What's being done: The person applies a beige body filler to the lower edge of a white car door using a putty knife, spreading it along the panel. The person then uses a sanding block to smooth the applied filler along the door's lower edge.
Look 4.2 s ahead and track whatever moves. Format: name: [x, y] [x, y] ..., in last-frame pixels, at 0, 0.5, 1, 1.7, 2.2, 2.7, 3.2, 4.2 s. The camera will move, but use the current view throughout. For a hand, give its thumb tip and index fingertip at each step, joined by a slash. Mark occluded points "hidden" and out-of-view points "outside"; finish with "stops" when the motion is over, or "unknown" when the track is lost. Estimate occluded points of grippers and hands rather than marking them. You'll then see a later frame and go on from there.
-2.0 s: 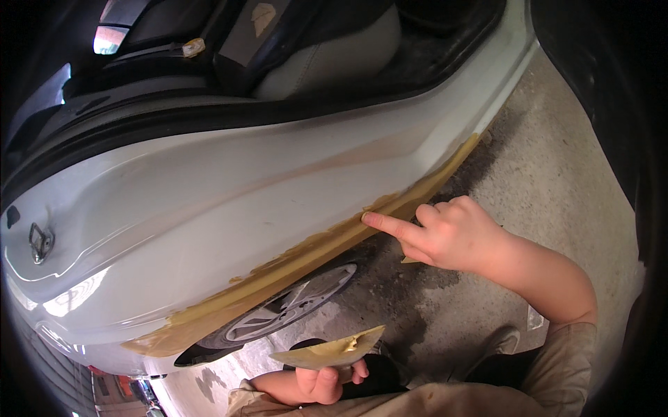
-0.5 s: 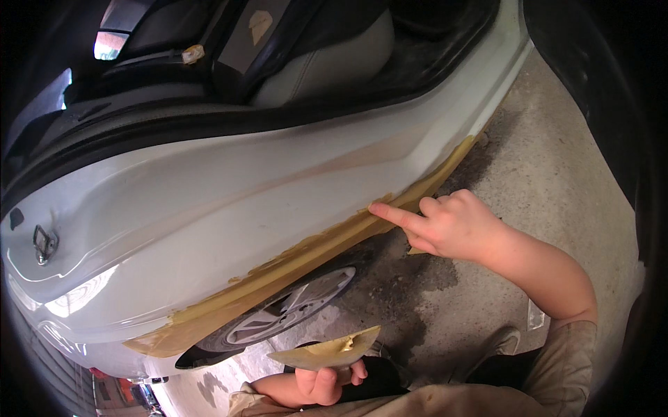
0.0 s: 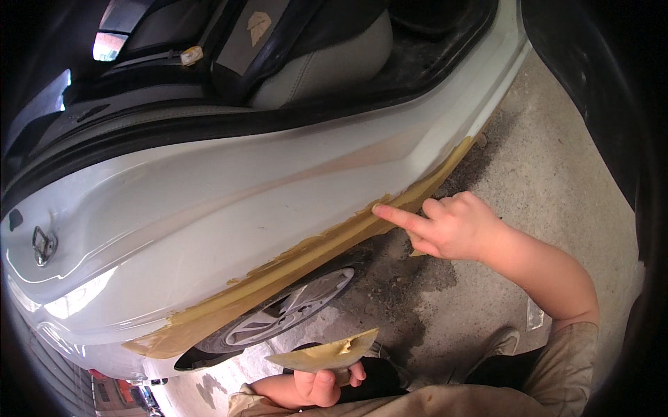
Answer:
flat rectangular filler spreader: [417, 253] [423, 244] [419, 254] [430, 260] [424, 285] [395, 297] [389, 282] [416, 276]
right hand: [421, 233]/[379, 207] [426, 230]/[386, 204] [422, 237]/[382, 210] [419, 235]/[389, 192] [406, 255]/[372, 199] [397, 268]/[356, 227] [394, 256]/[346, 227] [408, 249]/[379, 212]

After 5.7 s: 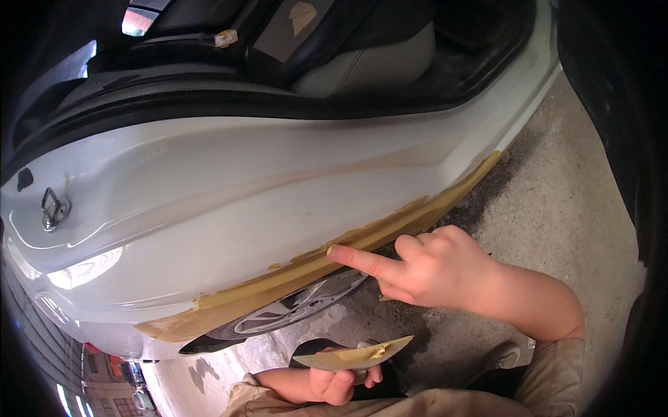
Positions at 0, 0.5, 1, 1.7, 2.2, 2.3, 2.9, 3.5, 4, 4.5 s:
metal putty knife with beige filler: [354, 357] [352, 358] [351, 360] [347, 356] stops
flat rectangular filler spreader: [385, 298] [379, 294] [409, 285] [380, 296] [392, 300] [396, 298] hidden hidden hidden hidden
left hand: [345, 378]/[379, 355] [340, 379]/[375, 359] [338, 380]/[374, 358] [337, 377]/[372, 357] [339, 378]/[374, 360] stops
right hand: [394, 272]/[339, 250] [395, 265]/[337, 247] [417, 258]/[367, 233] [392, 263]/[322, 246] [398, 267]/[335, 247] [402, 267]/[342, 245] [381, 273]/[311, 262] [402, 260]/[336, 249] [394, 266]/[323, 257] [402, 269]/[339, 241]

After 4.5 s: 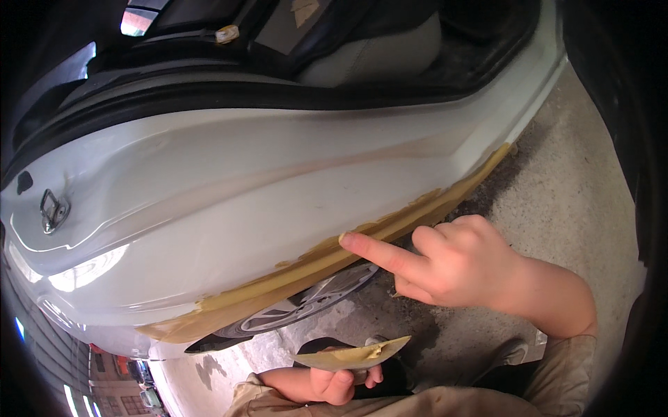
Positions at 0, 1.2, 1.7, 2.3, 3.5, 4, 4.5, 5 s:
metal putty knife with beige filler: [353, 357] [360, 358] [356, 360] [350, 364] [369, 359] [367, 363] [369, 367] [365, 368]
flat rectangular filler spreader: hidden [434, 283] [403, 301] [399, 317] [359, 336] [379, 318] [397, 300] [399, 307]
left hand: [344, 379]/[380, 363] [355, 377]/[386, 373] [352, 377]/[384, 369] [347, 380]/[378, 374] [350, 380]/[385, 363] [353, 381]/[387, 365] [356, 384]/[394, 360] [354, 384]/[390, 357]
right hand: [413, 265]/[349, 237] [435, 254]/[401, 203] [407, 273]/[356, 225] [398, 281]/[341, 234] [377, 294]/[304, 272] [394, 267]/[321, 256] [415, 271]/[355, 247] [414, 272]/[357, 246]

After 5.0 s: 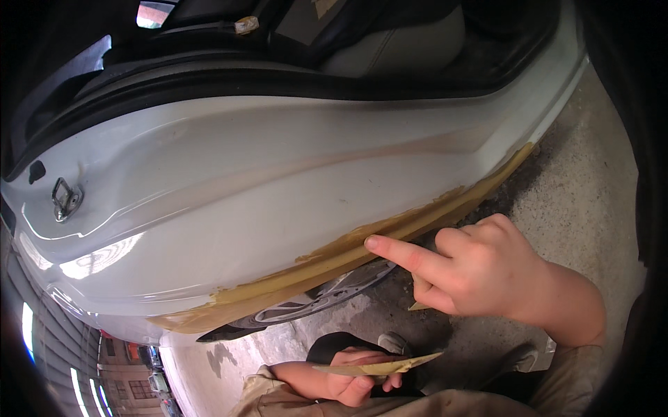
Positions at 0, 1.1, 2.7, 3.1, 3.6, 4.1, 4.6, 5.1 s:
metal putty knife with beige filler: [379, 367] [372, 369] [357, 372] [354, 369] [348, 370] stops
flat rectangular filler spreader: [419, 306] hidden [442, 283] [443, 289] [462, 274] [462, 268] [475, 277] [484, 275]
left hand: [367, 382]/[404, 357] [366, 383]/[402, 371] [357, 387]/[388, 379] [365, 401]/[382, 372] [378, 381]/[364, 371] [377, 376]/[356, 369] [378, 375]/[364, 385] [379, 382]/[355, 376]
right hand: [435, 271]/[380, 241] [435, 276]/[385, 243] [449, 259]/[414, 220] [445, 267]/[413, 216] [460, 252]/[439, 201] [461, 249]/[434, 207] [470, 246]/[453, 201] [475, 241]/[460, 196]

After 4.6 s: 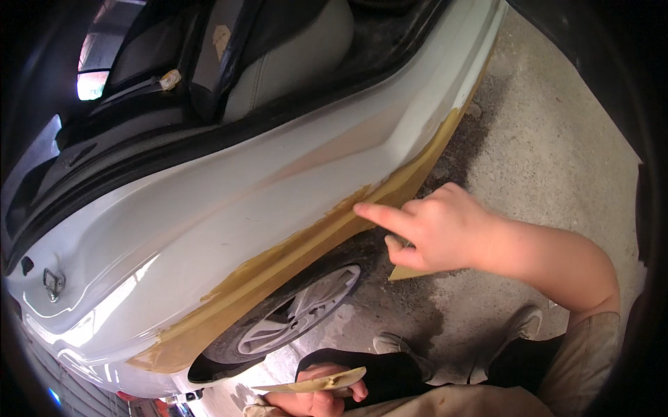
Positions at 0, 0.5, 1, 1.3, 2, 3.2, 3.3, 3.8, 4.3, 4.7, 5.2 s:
metal putty knife with beige filler: [317, 383] [316, 382] [326, 374] [328, 373] [331, 373] [329, 379] [334, 379] [341, 371] [336, 370] [338, 367] [329, 375]
flat rectangular filler spreader: [411, 272] [427, 266] [401, 291] [436, 264] [371, 316] [368, 295] [369, 303] [355, 309] [373, 301] [391, 295] [417, 270]
left hand: [356, 382]/[335, 395] [356, 389]/[322, 388] [364, 402]/[337, 378] [326, 403]/[360, 376] [332, 387]/[362, 378] [324, 395]/[355, 364] [328, 393]/[362, 368] [332, 388]/[366, 374] [327, 380]/[366, 369] [334, 385]/[363, 375] [327, 388]/[361, 377]
right hand: [399, 241]/[363, 203] [408, 233]/[378, 194] [394, 263]/[352, 212] [420, 236]/[392, 183] [372, 284]/[318, 239] [373, 257]/[321, 232] [367, 266]/[313, 231] [357, 266]/[291, 235] [371, 262]/[307, 232] [384, 260]/[332, 216] [406, 239]/[370, 186]

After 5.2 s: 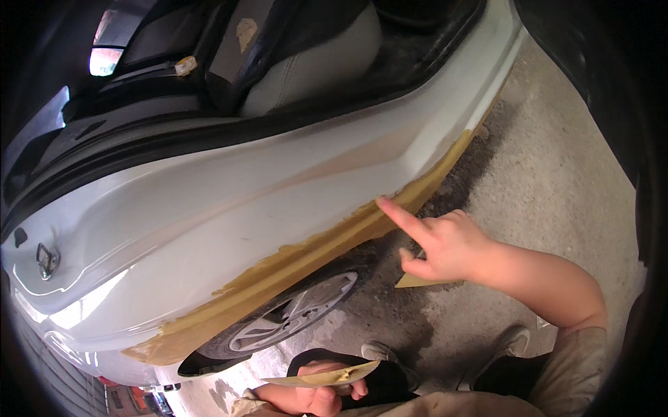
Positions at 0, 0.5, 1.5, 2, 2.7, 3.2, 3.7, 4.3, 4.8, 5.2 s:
metal putty knife with beige filler: [326, 377] [341, 375] [353, 375] [359, 366] [370, 363] [329, 383] [293, 348] [320, 323] [323, 332] [354, 314]
flat rectangular filler spreader: [421, 280] [373, 314] [338, 321] [322, 325] [362, 293] [440, 272] [501, 299] [499, 297] [498, 286] [498, 276]
left hand: [324, 390]/[356, 382] [331, 392]/[365, 367] [328, 396]/[370, 369] [335, 390]/[371, 359] [352, 383]/[380, 366] [319, 397]/[354, 389] [299, 364]/[332, 361] [335, 331]/[357, 341] [335, 345]/[356, 359] [345, 345]/[376, 333]
right hand: [411, 251]/[385, 196] [387, 284]/[334, 251] [359, 282]/[278, 272] [340, 288]/[260, 277] [380, 264]/[309, 252] [434, 250]/[406, 211] [484, 277]/[470, 247] [485, 274]/[478, 253] [476, 263]/[478, 249] [482, 265]/[471, 244]

